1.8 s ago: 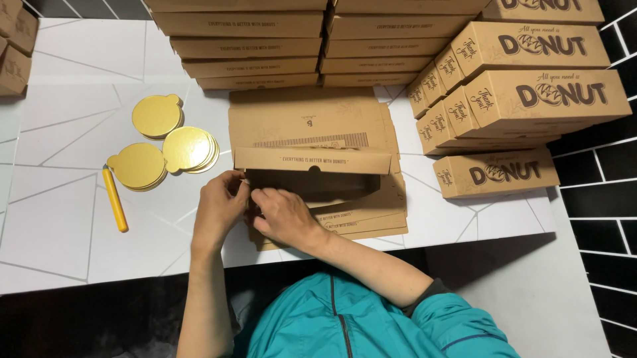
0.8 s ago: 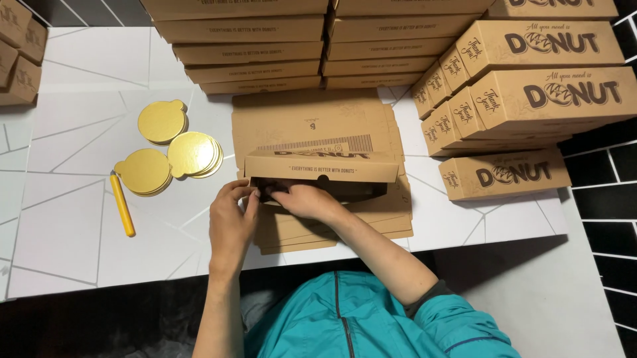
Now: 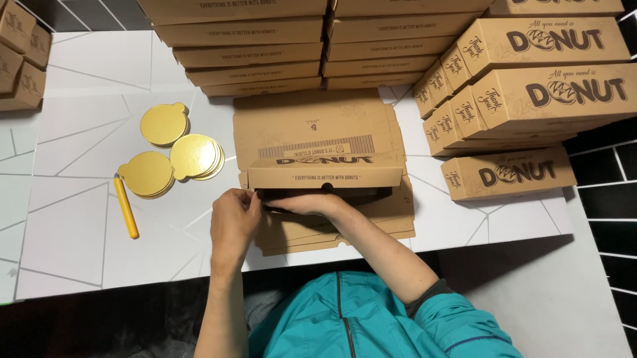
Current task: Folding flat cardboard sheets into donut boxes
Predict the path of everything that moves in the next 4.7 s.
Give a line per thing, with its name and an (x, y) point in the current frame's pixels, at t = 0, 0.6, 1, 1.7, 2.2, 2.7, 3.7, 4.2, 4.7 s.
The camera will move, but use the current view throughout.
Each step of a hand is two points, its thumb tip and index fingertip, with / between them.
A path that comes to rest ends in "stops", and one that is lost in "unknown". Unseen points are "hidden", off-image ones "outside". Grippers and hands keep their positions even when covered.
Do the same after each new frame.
left hand: (255, 195)/(256, 203) (254, 195)/(260, 203) (257, 189)/(261, 194) (257, 190)/(265, 196) (259, 189)/(266, 193) (263, 190)/(262, 193) (265, 195)/(265, 191) (265, 195)/(266, 202) (263, 187)/(245, 149)
right hand: (279, 205)/(260, 196) (276, 194)/(260, 191) (285, 176)/(269, 189) (285, 180)/(276, 199) (277, 185)/(279, 204) (268, 196)/(286, 207) (268, 202)/(274, 206) (278, 202)/(285, 204) (397, 194)/(427, 184)

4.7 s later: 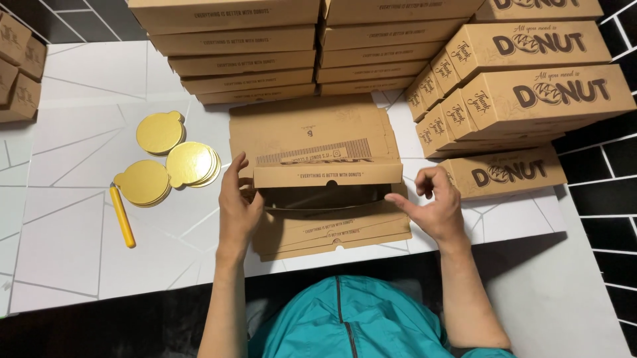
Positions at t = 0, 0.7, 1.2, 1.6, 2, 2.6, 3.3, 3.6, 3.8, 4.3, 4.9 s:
left hand: (259, 193)/(240, 156) (253, 183)/(253, 159) (261, 216)/(260, 171) (264, 216)/(266, 186) (269, 215)/(274, 184) (288, 196)/(274, 189) (286, 193)/(273, 167) (323, 195)/(319, 165) (307, 192)/(304, 162) (314, 194)/(314, 164) (293, 205)/(254, 173)
right hand: (391, 196)/(420, 185) (405, 187)/(388, 146) (391, 197)/(384, 154) (385, 201)/(385, 159) (381, 200)/(387, 157) (379, 186)/(382, 164) (357, 182)/(366, 155) (328, 190)/(330, 157) (333, 189)/(332, 160) (318, 194)/(314, 162) (359, 177)/(383, 155)

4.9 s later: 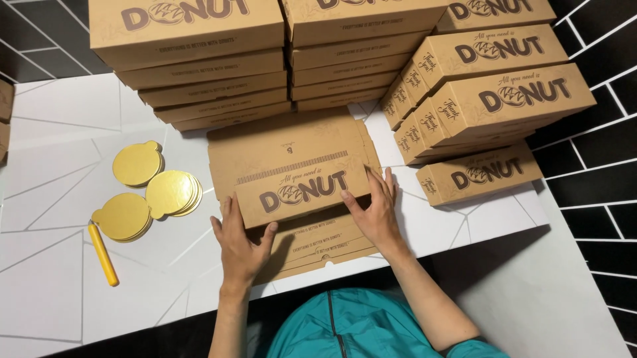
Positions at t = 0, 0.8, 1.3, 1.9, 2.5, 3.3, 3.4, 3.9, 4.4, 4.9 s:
brown cardboard donut box: (303, 194) (508, 179) (495, 166) stops
flat cardboard donut box sheet: (292, 149) (292, 149) (292, 149) (292, 149) (300, 190) (296, 200) (297, 203) (305, 208) (314, 238) (305, 203)
stack of flat cardboard sheets: (301, 194) (301, 194) (301, 194) (301, 194) (304, 197) (298, 205) (298, 207) (291, 201) stops
left hand: (277, 225)/(236, 196) (231, 219)/(222, 203) (247, 225)/(225, 204) (246, 227)/(242, 208) (287, 271)/(276, 243) (269, 283)/(251, 254) (269, 284)/(253, 258) (271, 291)/(241, 261) (221, 286)/(223, 275) (208, 161)/(184, 143)
right hand: (340, 192)/(363, 167) (577, 187)/(585, 175) (567, 165)/(585, 159) (471, 193)/(477, 187) (364, 253)/(365, 215) (360, 256)/(370, 211) (365, 256)/(375, 211) (397, 244)/(378, 229) (422, 245)/(415, 236) (371, 129)/(381, 109)

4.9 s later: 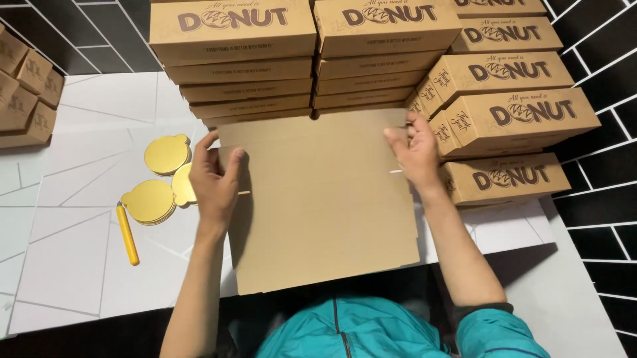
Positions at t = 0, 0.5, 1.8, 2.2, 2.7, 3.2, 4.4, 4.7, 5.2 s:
left hand: (237, 153)/(217, 134) (303, 186)/(293, 162) (304, 189)/(293, 156) (293, 179)/(294, 150) (298, 180)/(292, 151) (263, 180)/(250, 158) (290, 193)/(288, 168) (288, 198)/(290, 175) (325, 219)/(311, 194)
right hand: (387, 135)/(397, 117) (341, 153)/(336, 133) (309, 171)/(300, 156) (315, 171)/(314, 149) (325, 169)/(327, 145) (354, 165)/(359, 143) (334, 139)/(334, 135) (332, 148)/(330, 133) (321, 168)/(319, 140)

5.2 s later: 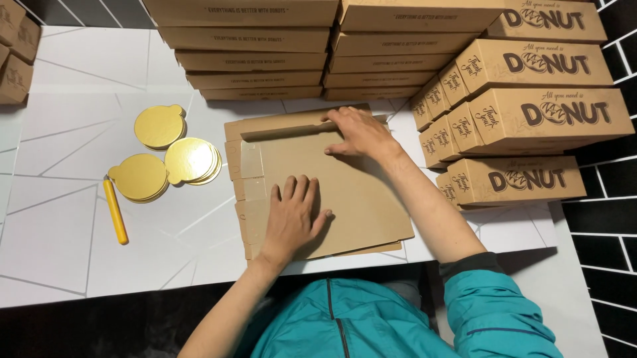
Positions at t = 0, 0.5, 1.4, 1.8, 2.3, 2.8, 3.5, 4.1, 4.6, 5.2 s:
flat cardboard donut box sheet: (324, 187) (322, 194) (325, 206) (324, 207) (320, 207) (325, 209) (325, 208) (327, 211) (330, 201) (326, 190)
left hand: (329, 210)/(315, 181) (332, 216)/(309, 206) (326, 213)/(315, 201) (324, 206)/(318, 174) (273, 204)/(260, 179) (312, 198)/(318, 171) (317, 203)/(319, 175) (290, 231)/(258, 175) (248, 176)/(237, 152) (327, 277)/(329, 229)
right hand: (328, 155)/(328, 123) (357, 172)/(340, 150) (331, 231)/(326, 185) (325, 201)/(326, 173) (367, 182)/(372, 164) (327, 200)/(325, 168) (326, 204)/(321, 171) (373, 229)/(399, 161) (396, 159)/(415, 124) (362, 251)/(356, 208)

